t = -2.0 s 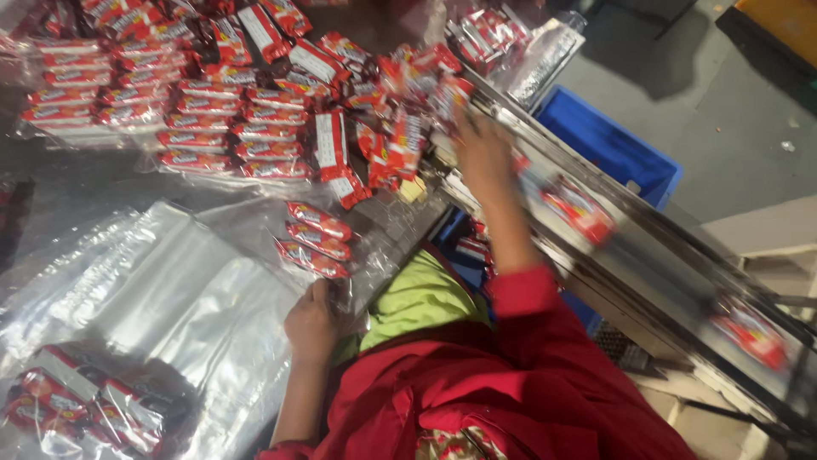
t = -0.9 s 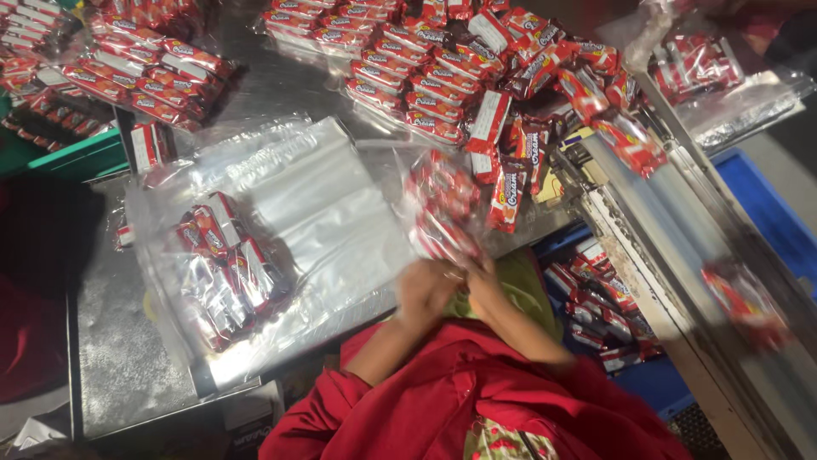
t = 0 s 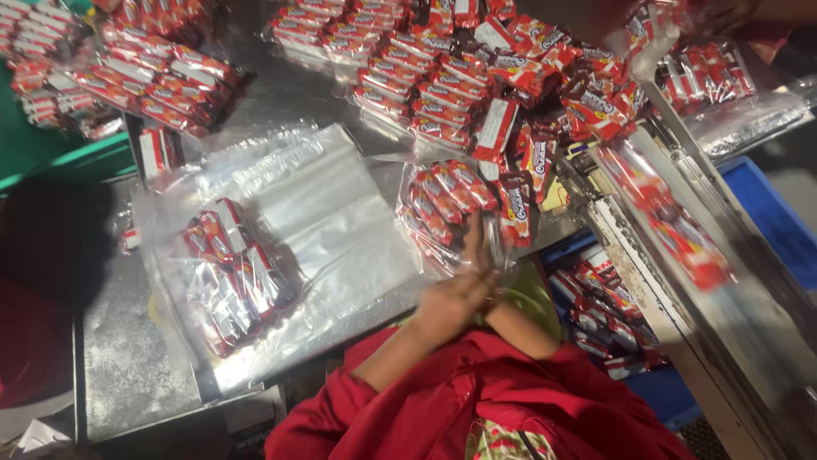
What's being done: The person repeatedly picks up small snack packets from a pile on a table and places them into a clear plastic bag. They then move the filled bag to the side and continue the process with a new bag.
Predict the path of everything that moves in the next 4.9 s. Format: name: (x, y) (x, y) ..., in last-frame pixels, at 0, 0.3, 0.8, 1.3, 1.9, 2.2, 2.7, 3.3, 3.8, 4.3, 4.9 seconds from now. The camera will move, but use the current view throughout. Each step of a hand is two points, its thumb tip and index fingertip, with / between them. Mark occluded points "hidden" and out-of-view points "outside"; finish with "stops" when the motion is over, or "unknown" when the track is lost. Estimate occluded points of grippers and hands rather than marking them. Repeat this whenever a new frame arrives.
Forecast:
clear plastic bag: (447, 211) (431, 213) (429, 215) (437, 207) (439, 205) (439, 199) (439, 206) (447, 194) (435, 204) (425, 181) (453, 37)
clear plastic bag: hidden hidden hidden hidden hidden hidden hidden hidden hidden (448, 259) (424, 216)
bunch of red snack packets: (428, 217) (401, 224) (400, 223) (405, 216) (409, 213) (412, 206) (406, 207) (404, 194) (400, 201) hidden hidden
bunch of red snack packets: hidden hidden (523, 242) (526, 231) (703, 210) (499, 314) (467, 229) (466, 224) (464, 227) hidden hidden
bunch of red snack packets: hidden hidden hidden hidden hidden hidden hidden (744, 261) (471, 286) (434, 208) hidden
left hand: (472, 296)/(485, 277) (450, 278)/(456, 267) (441, 274)/(441, 246) (441, 270)/(444, 248) (442, 251)/(448, 241) (434, 235)/(438, 234) (470, 272)/(450, 260) (462, 266)/(445, 252) (439, 261)/(438, 264) (427, 324)/(428, 308) (408, 308)/(412, 289)
right hand: (438, 254)/(472, 212) (435, 278)/(443, 256) (522, 202)/(587, 155) (525, 263)/(536, 227) (673, 233)/(738, 175) (538, 319)/(511, 258) (472, 258)/(467, 247) (695, 267)/(749, 235) (484, 289)/(481, 265) (436, 241)/(430, 209) (474, 155)/(475, 129)

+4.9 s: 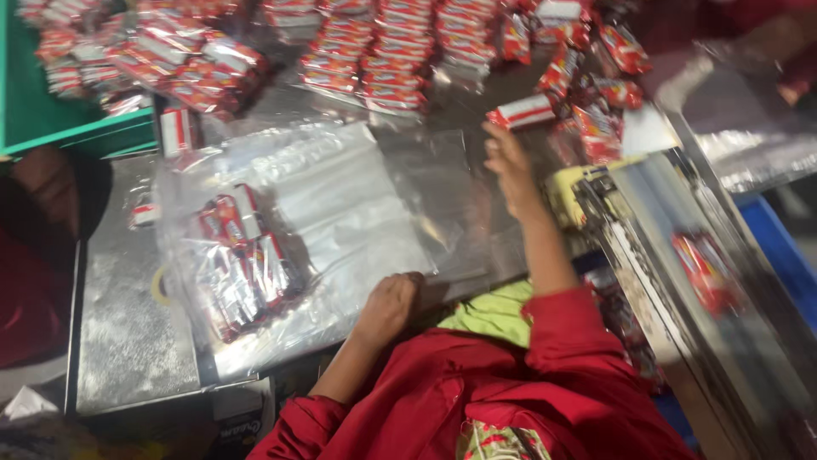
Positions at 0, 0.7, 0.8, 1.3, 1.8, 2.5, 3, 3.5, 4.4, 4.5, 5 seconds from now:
clear plastic bag: (434, 211) (424, 194) (436, 185) (420, 177) (443, 197) (470, 220) (468, 214) (472, 206) (437, 190) stops
bunch of red snack packets: hidden (717, 264) (724, 260) (788, 285) (493, 255) (481, 234) (479, 216) (486, 211) (464, 173) stops
bunch of red snack packets: hidden hidden hidden hidden hidden hidden (606, 146) (486, 300) (423, 195) stops
bunch of red snack packets: hidden hidden hidden hidden hidden hidden hidden hidden (708, 255) (770, 272) (689, 201)
left hand: (411, 302)/(417, 283) (433, 248)/(422, 247) (445, 263)/(447, 247) (423, 247)/(424, 243) (464, 249)/(471, 239) (471, 283)/(455, 262) (463, 278)/(460, 259) (454, 235)/(455, 246) (466, 262)/(465, 255) stops
right hand: (489, 153)/(491, 128) (697, 269)/(737, 241) (709, 274)/(753, 244) (724, 294)/(796, 261) (490, 295)/(511, 251) (483, 258)/(488, 237) (622, 170)/(646, 127) (512, 315)/(499, 283) (688, 270)/(740, 247) (735, 280)/(788, 260) (698, 228)/(740, 200)

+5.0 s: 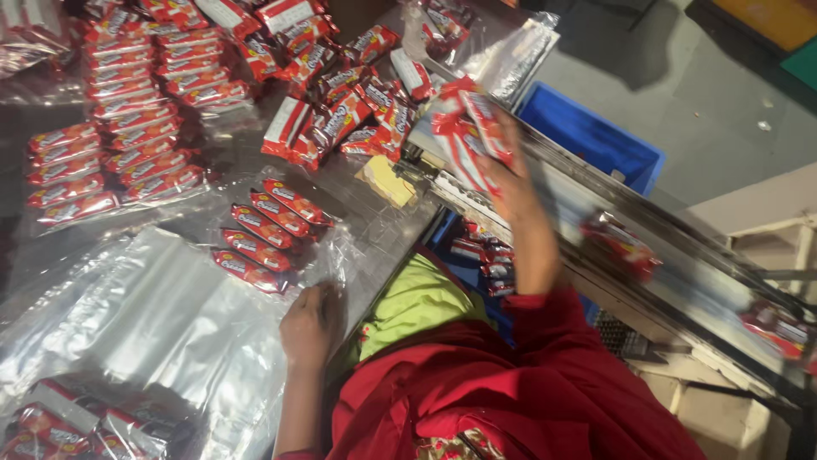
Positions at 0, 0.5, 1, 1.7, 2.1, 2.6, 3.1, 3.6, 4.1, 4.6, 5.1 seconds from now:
clear plastic bag: (278, 236) (284, 236) (315, 239) (306, 242) (309, 246) (247, 221) (174, 148) stops
clear plastic bag: hidden hidden hidden hidden hidden (325, 292) (309, 280) (319, 258) (301, 258) (317, 244) (300, 263)
bunch of red snack packets: (251, 261) (262, 253) (281, 258) (270, 255) (267, 251) hidden hidden hidden hidden hidden hidden
bunch of red snack packets: (470, 134) (424, 306) (356, 250) (343, 249) (345, 250) hidden hidden hidden hidden hidden hidden
bunch of red snack packets: hidden hidden hidden (545, 184) (385, 294) (279, 251) hidden hidden hidden hidden hidden
bunch of red snack packets: hidden hidden hidden hidden hidden hidden hidden (542, 177) (535, 171) (383, 257) (329, 276)
left hand: (336, 291)/(329, 286) (308, 278)/(314, 281) (372, 292)/(345, 287) (351, 295)/(331, 290) (343, 298)/(344, 297) (316, 359)/(311, 340) (324, 360)/(321, 342) (349, 330)/(349, 310) (326, 300)/(324, 291) (363, 279)/(357, 260) (322, 314)/(311, 306)
right hand: (487, 154)/(505, 110) (448, 294)/(428, 242) (371, 276)/(369, 250) (543, 226)/(550, 169) (387, 298)/(376, 272) (294, 280)/(273, 247) (247, 272)/(212, 245) (531, 188)/(542, 144) (536, 203)/(550, 151) (402, 292)/(405, 229) (339, 296)/(337, 275)

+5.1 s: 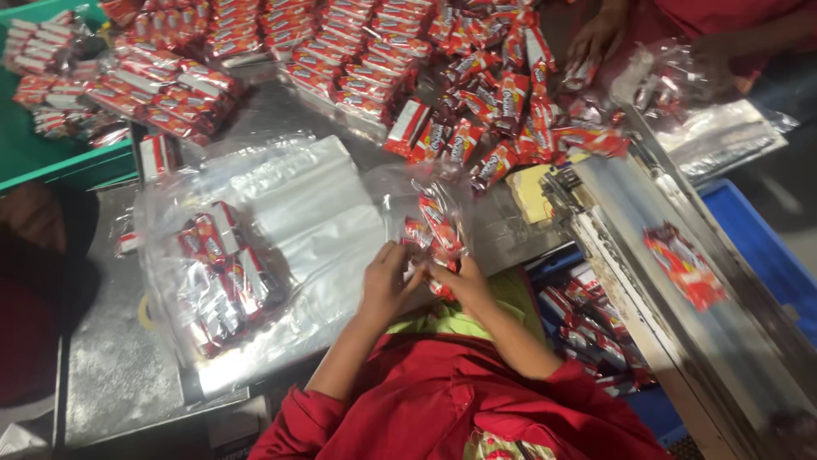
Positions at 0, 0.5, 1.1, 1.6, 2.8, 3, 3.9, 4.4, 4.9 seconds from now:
clear plastic bag: (424, 217) (445, 222) (450, 217) (450, 242) (454, 211) (455, 211) (458, 208) (443, 196) (458, 198)
bunch of red snack packets: (434, 243) (457, 228) (456, 218) (467, 234) (452, 197) (452, 197) (456, 178) (433, 168) (448, 170)
bunch of red snack packets: hidden hidden (662, 212) (488, 306) (413, 223) (414, 222) (423, 206) (393, 196) (408, 194)
bunch of red snack packets: hidden hidden hidden hidden (662, 209) (709, 225) (472, 233) (458, 229) (463, 231)
left hand: (425, 266)/(420, 254) (443, 286)/(431, 277) (456, 281)/(442, 254) (482, 295)/(475, 290) (461, 277)/(454, 268) (461, 277)/(455, 268) (482, 274)/(483, 271) (452, 272)/(434, 247) (451, 278)/(428, 219)
right hand: (434, 264)/(440, 245) (450, 263)/(464, 233) (641, 232)/(671, 197) (490, 292)/(486, 274) (649, 242)/(708, 194) (670, 237)/(718, 192) (471, 265)/(479, 238) (552, 240)/(558, 228) (699, 291)/(737, 253)

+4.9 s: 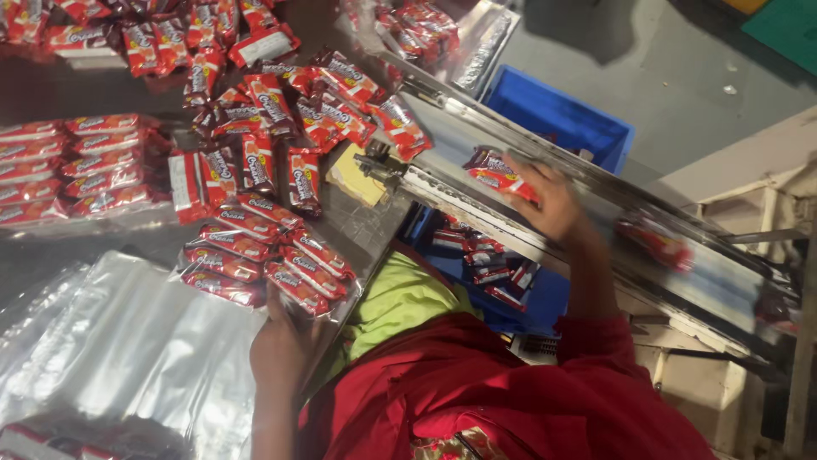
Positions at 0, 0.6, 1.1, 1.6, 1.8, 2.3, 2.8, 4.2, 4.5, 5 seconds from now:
clear plastic bag: (266, 256) (234, 282) (223, 279) (37, 147) stops
clear plastic bag: hidden hidden hidden hidden hidden (231, 261) (243, 252) (267, 274) (262, 262) (257, 268)
bunch of red snack packets: (308, 268) (309, 269) (299, 241) hidden hidden hidden hidden hidden hidden hidden
bunch of red snack packets: (502, 175) (360, 329) (283, 292) hidden hidden hidden hidden hidden hidden hidden
bunch of red snack packets: hidden hidden hidden hidden hidden (467, 154) (485, 145) (300, 266) (277, 256) (285, 257)
left hand: (326, 318)/(265, 282) (293, 308)/(269, 294) (276, 372)/(258, 360) (270, 407)/(252, 390) (261, 405)/(240, 396) (284, 305)/(276, 304) (287, 305)/(282, 297) (331, 314)/(306, 309) (322, 303)/(304, 301) (299, 300)/(299, 303)
right hand: (517, 197)/(523, 149) (398, 339)/(371, 307) (314, 306)/(315, 256) (185, 227)/(170, 207) (289, 288)/(274, 276) (475, 178)/(473, 135) (486, 180)/(490, 127) (313, 300)/(312, 249) (398, 221)/(393, 191) (441, 238)/(423, 199)

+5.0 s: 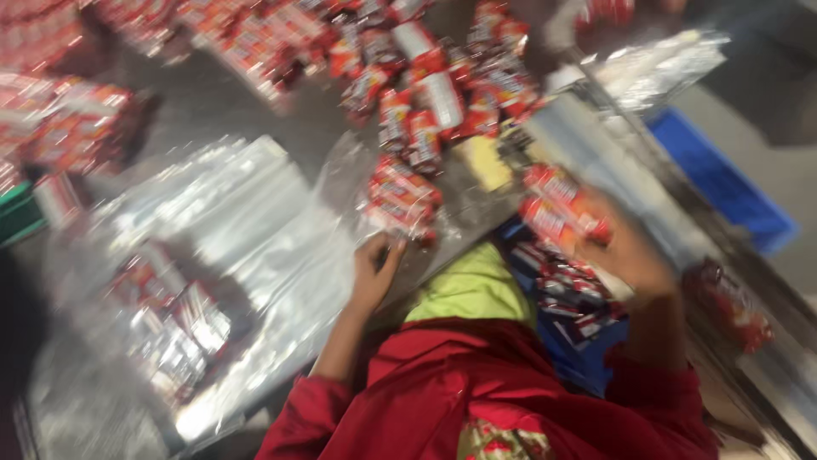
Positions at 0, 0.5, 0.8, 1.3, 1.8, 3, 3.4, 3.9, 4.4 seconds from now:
clear plastic bag: (386, 198) (385, 177) (381, 187) (384, 182) (389, 188) (386, 183) (284, 108) (268, 124) (268, 124)
clear plastic bag: hidden hidden hidden hidden hidden hidden (385, 229) (384, 200) (360, 201)
bunch of red snack packets: (403, 201) (382, 158) (377, 163) (378, 159) (379, 151) (372, 144) hidden hidden hidden
bunch of red snack packets: (562, 211) (355, 198) (346, 201) (350, 201) (358, 193) (346, 179) hidden hidden hidden
bunch of red snack packets: hidden hidden (602, 170) (690, 196) (418, 209) (424, 186) hidden hidden hidden
bunch of red snack packets: hidden hidden hidden hidden hidden hidden hidden (615, 169) (656, 179)
left hand: (399, 243)/(396, 247) (395, 248)/(395, 239) (399, 252)/(397, 237) (388, 240)/(381, 231) (440, 269)/(430, 265) (414, 260)/(408, 251) (413, 288)/(410, 264) (389, 277)/(398, 241) (386, 262)/(372, 267)
right hand: (557, 248)/(556, 204) (428, 254)/(414, 216) (611, 197)/(633, 157) (655, 248)/(722, 191) (409, 242)/(434, 193) (426, 249)/(437, 220) (332, 185)/(332, 172) (607, 188)/(630, 143) (637, 211)/(702, 151)

